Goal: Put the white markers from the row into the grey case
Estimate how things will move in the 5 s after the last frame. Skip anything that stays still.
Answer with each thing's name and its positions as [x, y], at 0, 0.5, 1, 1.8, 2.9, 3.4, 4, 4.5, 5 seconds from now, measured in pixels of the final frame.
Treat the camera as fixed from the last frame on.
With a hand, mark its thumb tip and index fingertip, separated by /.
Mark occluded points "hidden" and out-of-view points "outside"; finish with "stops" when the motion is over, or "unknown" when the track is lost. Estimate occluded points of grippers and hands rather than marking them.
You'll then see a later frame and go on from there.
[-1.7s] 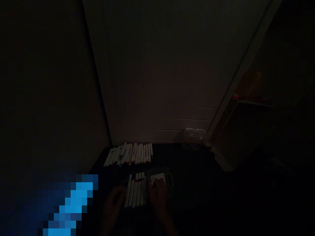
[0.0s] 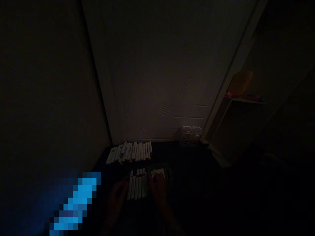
left hand: [128, 185]/[127, 183] [127, 185]/[126, 183] [123, 184]/[119, 179] [119, 185]/[117, 183] [127, 185]/[126, 184] [128, 185]/[127, 183] [124, 184]/[125, 184] stops

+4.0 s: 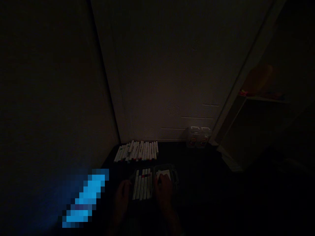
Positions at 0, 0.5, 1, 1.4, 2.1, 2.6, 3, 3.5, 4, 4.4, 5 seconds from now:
white marker: hidden hidden hidden hidden [160, 175] [159, 175] [169, 166] [165, 166] [162, 172] [160, 177] [160, 179]
left hand: [131, 183]/[132, 182] [131, 182]/[131, 180] [131, 182]/[131, 180] [132, 183]/[134, 182] [131, 182]/[132, 180] [145, 188]/[146, 183] [159, 196]/[158, 177] [163, 178]/[163, 170] [161, 193]/[156, 173] [160, 194]/[158, 176] [160, 193]/[158, 176]
right hand: [158, 178]/[158, 178] [158, 178]/[158, 180] [158, 177]/[158, 181] [158, 177]/[158, 179] [158, 177]/[158, 180] [161, 173]/[159, 172] [170, 162]/[173, 155] [168, 160]/[170, 155] [166, 159]/[165, 158] [161, 167]/[161, 164] [159, 169]/[160, 165]

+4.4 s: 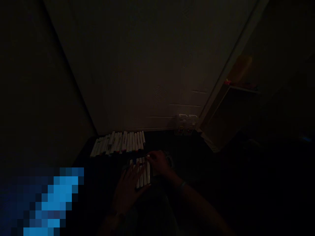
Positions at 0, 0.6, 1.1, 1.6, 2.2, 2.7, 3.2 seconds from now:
left hand: [148, 185]/[146, 168] [148, 185]/[146, 168] [147, 187]/[152, 179] [147, 188]/[152, 179] [146, 187]/[151, 177] stops

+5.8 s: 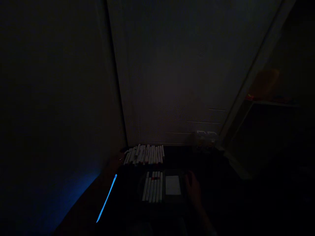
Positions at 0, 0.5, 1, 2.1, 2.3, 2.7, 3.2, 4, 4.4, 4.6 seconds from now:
white marker: [125, 153] [158, 140] [186, 178] [192, 184] [192, 184] [192, 183] [192, 184] [198, 182] [180, 179] [173, 178]
left hand: [129, 157]/[127, 153] [156, 146]/[157, 151] [184, 185]/[186, 182] [166, 199]/[169, 184] [162, 198]/[161, 178] [162, 199]/[159, 179] [175, 210]/[177, 188] [171, 200]/[173, 185] [171, 201]/[169, 181] [168, 194]/[168, 180]
right hand: [188, 176]/[187, 172] [191, 175]/[186, 173] [193, 175]/[187, 175] [200, 176]/[192, 179] [200, 176]/[193, 179] [200, 176]/[192, 180] [198, 176]/[192, 180] [207, 179]/[198, 179] [187, 175]/[181, 175] [176, 174]/[172, 176]

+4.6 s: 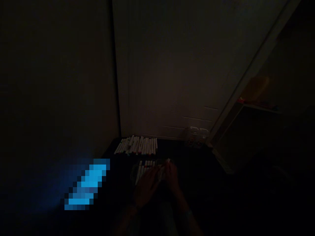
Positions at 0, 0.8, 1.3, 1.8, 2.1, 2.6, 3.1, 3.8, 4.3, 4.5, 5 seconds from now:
white marker: [164, 168] [166, 171] [162, 173] [165, 172] [171, 170] [168, 170] [170, 170] [171, 168] stops
left hand: [159, 182]/[159, 169] [157, 181]/[157, 174] [158, 185]/[159, 172] [157, 183]/[159, 177] [157, 183]/[160, 179] [156, 182]/[158, 172] [159, 183]/[158, 169] [151, 180]/[152, 166] [154, 179]/[154, 167] [156, 180]/[154, 167] [158, 187]/[156, 169]
right hand: [167, 164]/[163, 167] [168, 171]/[169, 165] [165, 174]/[166, 171] [167, 173]/[167, 169] [173, 171]/[174, 166] [171, 171]/[170, 168] [171, 170]/[171, 167] [172, 169]/[174, 164] stops

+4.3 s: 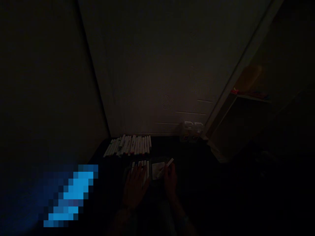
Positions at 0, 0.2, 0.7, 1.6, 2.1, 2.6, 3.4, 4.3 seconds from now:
white marker: [166, 167] [166, 167] [166, 166] [166, 168] [163, 169] [153, 177] [150, 174] [150, 175]
left hand: [149, 180]/[148, 167] [150, 181]/[148, 167] [153, 188]/[150, 170] [159, 186]/[158, 170] [155, 183]/[154, 170] [146, 177]/[149, 173] [140, 175]/[141, 170] [140, 179]/[142, 175]
right hand: [167, 168]/[168, 163] [167, 168]/[168, 163] [167, 168]/[168, 163] [167, 168]/[167, 163] [164, 171]/[161, 167] [154, 177]/[150, 177] [161, 171]/[160, 178] [161, 171]/[158, 177]

